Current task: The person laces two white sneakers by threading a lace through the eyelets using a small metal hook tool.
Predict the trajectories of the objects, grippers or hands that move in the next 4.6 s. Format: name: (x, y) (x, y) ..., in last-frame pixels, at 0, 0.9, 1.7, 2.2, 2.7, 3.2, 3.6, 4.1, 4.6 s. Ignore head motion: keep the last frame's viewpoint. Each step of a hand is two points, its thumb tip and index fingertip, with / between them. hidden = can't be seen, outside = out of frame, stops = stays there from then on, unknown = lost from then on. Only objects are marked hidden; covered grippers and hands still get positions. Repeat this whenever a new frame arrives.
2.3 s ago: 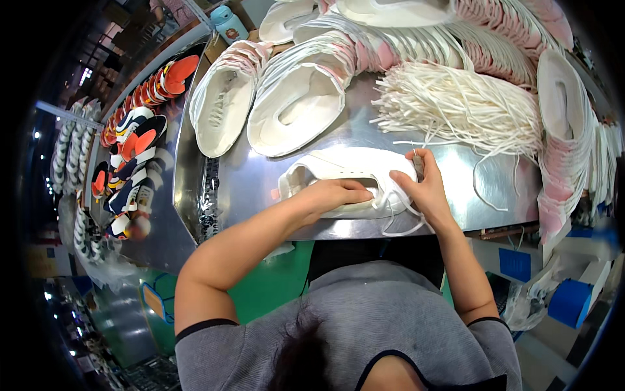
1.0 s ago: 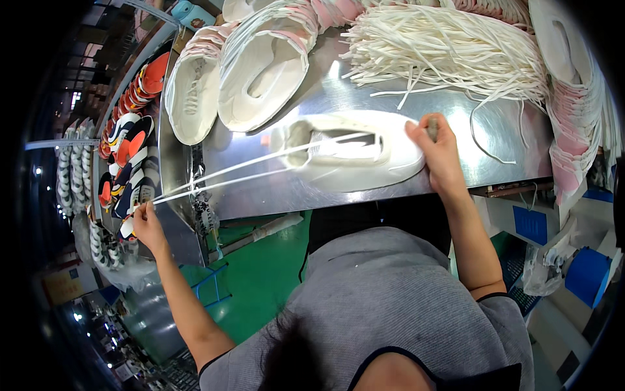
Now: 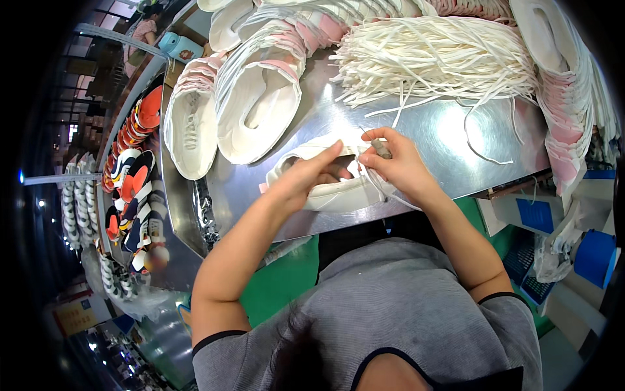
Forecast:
white sneaker upper: (332, 181) (341, 166) (336, 175) (345, 173) (345, 166) (347, 179) (347, 186) (328, 196) (340, 186)
white shoelace: (369, 176) hidden (262, 184) (372, 182) (362, 178) (355, 191) (367, 194) (355, 190) (358, 197)
small metal hook tool: (379, 147) hidden (363, 128) (395, 191) (378, 187) (371, 185) (391, 122) (355, 163) (375, 173)
left hand: (340, 147)/(349, 166) (346, 165)/(350, 165) (115, 257)/(118, 256) (351, 188)/(339, 181) (353, 190)/(345, 181) (351, 205)/(341, 199) (356, 216)/(348, 206) (345, 183)/(331, 170) (346, 192)/(338, 172)
right hand: (362, 157)/(363, 141) (356, 163)/(362, 156) (363, 135)/(366, 125) (379, 185)/(379, 174) (371, 190)/(376, 184) (363, 190)/(363, 184) (372, 136)/(364, 122) (344, 177)/(343, 170) (354, 188)/(360, 178)

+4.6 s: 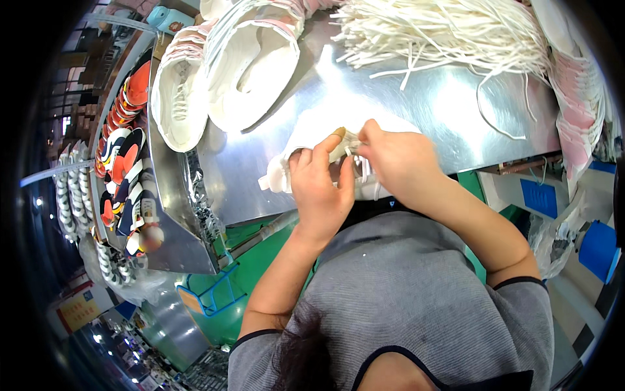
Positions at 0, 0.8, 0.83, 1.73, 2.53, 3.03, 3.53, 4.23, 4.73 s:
white sneaker upper: (342, 152) (351, 138) (351, 137) (353, 129) (356, 128) (360, 130) stops
white shoelace: (361, 164) (376, 141) (376, 141) (378, 131) stops
small metal hook tool: (381, 137) (414, 156) (408, 164) (404, 116) (411, 159) (415, 154) (419, 150) (406, 141) (404, 142)
left hand: (348, 159)/(340, 136) (345, 178)/(335, 152) (350, 173)/(344, 152) (377, 160)/(366, 139) (378, 149)/(362, 145) (381, 162)/(371, 152) (375, 159)/(366, 151) (377, 158)/(367, 150) (378, 146)/(364, 147)
right hand: (357, 154)/(364, 143) (397, 157)/(402, 158) (392, 160)/(398, 160) (384, 118)/(382, 111) (401, 155)/(408, 156) (391, 156)/(400, 154) (402, 155)/(401, 147) (385, 146)/(386, 145) (390, 146)/(392, 141)

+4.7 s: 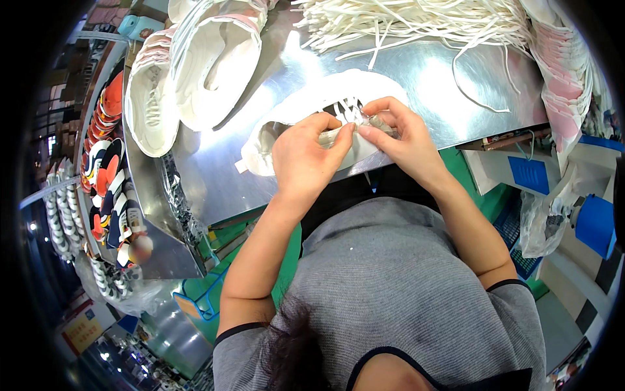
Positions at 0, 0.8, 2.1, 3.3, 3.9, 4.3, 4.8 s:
white sneaker upper: (327, 117) (332, 126) (309, 130) (314, 137) (311, 136) (315, 149) (313, 144)
white shoelace: (350, 111) (356, 133) (340, 150) (334, 134) (338, 138) (333, 152) (339, 144)
small metal hook tool: (377, 122) hidden (327, 128) (343, 95) (360, 118) (365, 110) (371, 101)
left hand: (349, 129)/(336, 132) (356, 157)/(345, 149) (323, 160)/(326, 155) (318, 124)/(309, 107) (327, 132)/(311, 109) (317, 144)/(307, 115) (321, 152)/(309, 116)
right hand: (362, 128)/(365, 123) (376, 152)/(386, 148) (348, 143)/(340, 129) (326, 112)/(331, 107) (348, 125)/(358, 119) (336, 128)/(337, 114) (350, 113)/(346, 99)

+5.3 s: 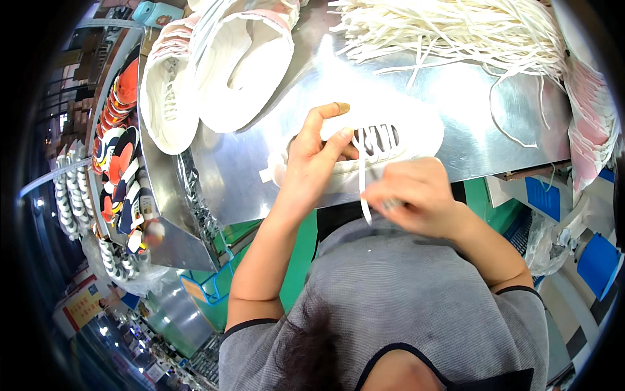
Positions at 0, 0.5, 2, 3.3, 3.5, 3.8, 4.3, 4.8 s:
white sneaker upper: (353, 142) (346, 152) (344, 173) (153, 134) (162, 94) stops
white sneaker upper: (244, 70) (244, 70) (244, 70) (244, 70) (244, 70) (244, 70) (240, 78) (302, 140)
white shoelace: (365, 147) (365, 149) (365, 163) (167, 102) (154, 99) stops
white shoelace: hidden hidden hidden hidden hidden (415, 28) outside (402, 123)
small metal hook tool: (391, 204) (394, 164) (381, 120) (403, 112) (435, 108) (442, 32) (419, 3) (438, 140)
left hand: (346, 133)/(342, 112) (345, 179)/(337, 164) (330, 187)/(343, 184) (173, 83)/(180, 83) (184, 56)/(189, 54) (178, 59)/(177, 57) (294, 37)/(275, 23) (232, 181)/(241, 153)
right hand: (376, 197)/(372, 192) (369, 174)/(369, 173) (368, 125)/(369, 112) (386, 114)/(384, 101) (422, 106)/(419, 88) (424, 32)/(428, 18) (394, 7)/(406, 0) (427, 137)/(419, 135)

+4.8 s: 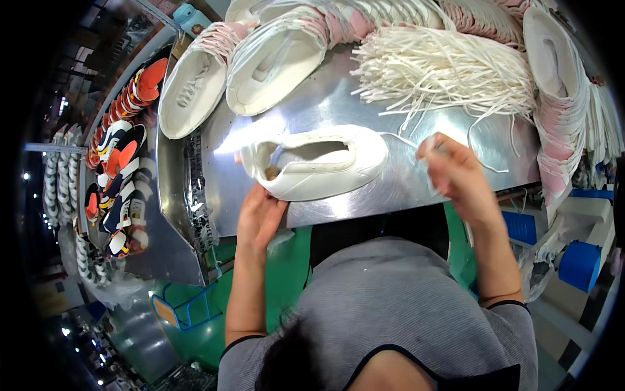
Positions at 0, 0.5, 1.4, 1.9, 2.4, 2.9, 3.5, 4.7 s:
white sneaker upper: (314, 162) (310, 175) (318, 160) (311, 162) (305, 165) (306, 155) (279, 101) (320, 163)
white shoelace: (410, 143) (354, 179) (366, 183) (357, 185) (355, 197) (353, 185) (313, 135) (366, 164)
small metal hook tool: (435, 154) (360, 139) (372, 149) (357, 153) (372, 138) (385, 125) (379, 197) (390, 152)
left hand: (250, 184)/(261, 163) (310, 156)/(304, 166) (337, 147)/(357, 149) (338, 153)/(343, 148) (341, 162)/(343, 149) (310, 159)/(304, 147) (270, 135)/(259, 125) (352, 153)/(338, 159)
right hand: (427, 151)/(421, 152) (341, 141)/(343, 142) (355, 152)/(355, 163) (363, 158)/(361, 155) (355, 147)/(359, 142) (354, 138)/(365, 119) (366, 203)/(371, 199) (374, 148)/(380, 139)

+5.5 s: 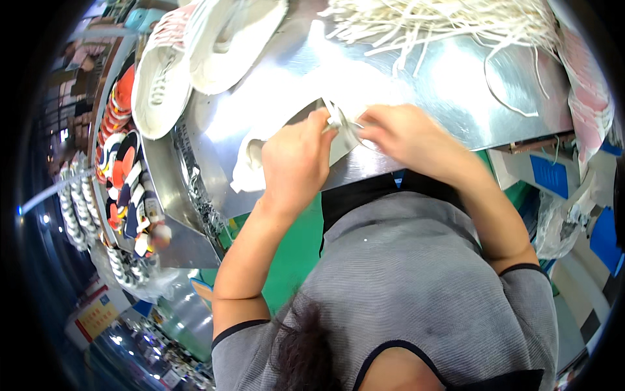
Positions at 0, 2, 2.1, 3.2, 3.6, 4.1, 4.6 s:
white sneaker upper: (303, 132) (320, 113) (320, 116) (315, 151) (318, 143) (319, 138) (314, 134)
white shoelace: (342, 122) (235, 145) (236, 147) (362, 148) (365, 157) (395, 183) (368, 147)
small metal hook tool: (359, 125) (419, 80) (417, 82) (363, 106) (362, 118) (350, 103) (339, 90)
left hand: (324, 135)/(325, 123) (150, 188)/(149, 189) (145, 197)/(143, 199) (329, 118)/(338, 128) (338, 127)/(336, 128) (334, 128)/(338, 129) (334, 124)/(323, 107)
right hand: (368, 130)/(372, 125) (393, 84)/(402, 81) (395, 83)/(403, 80) (346, 122)/(349, 93) (358, 130)/(361, 110) (347, 125)/(351, 122) (339, 97)/(336, 87)

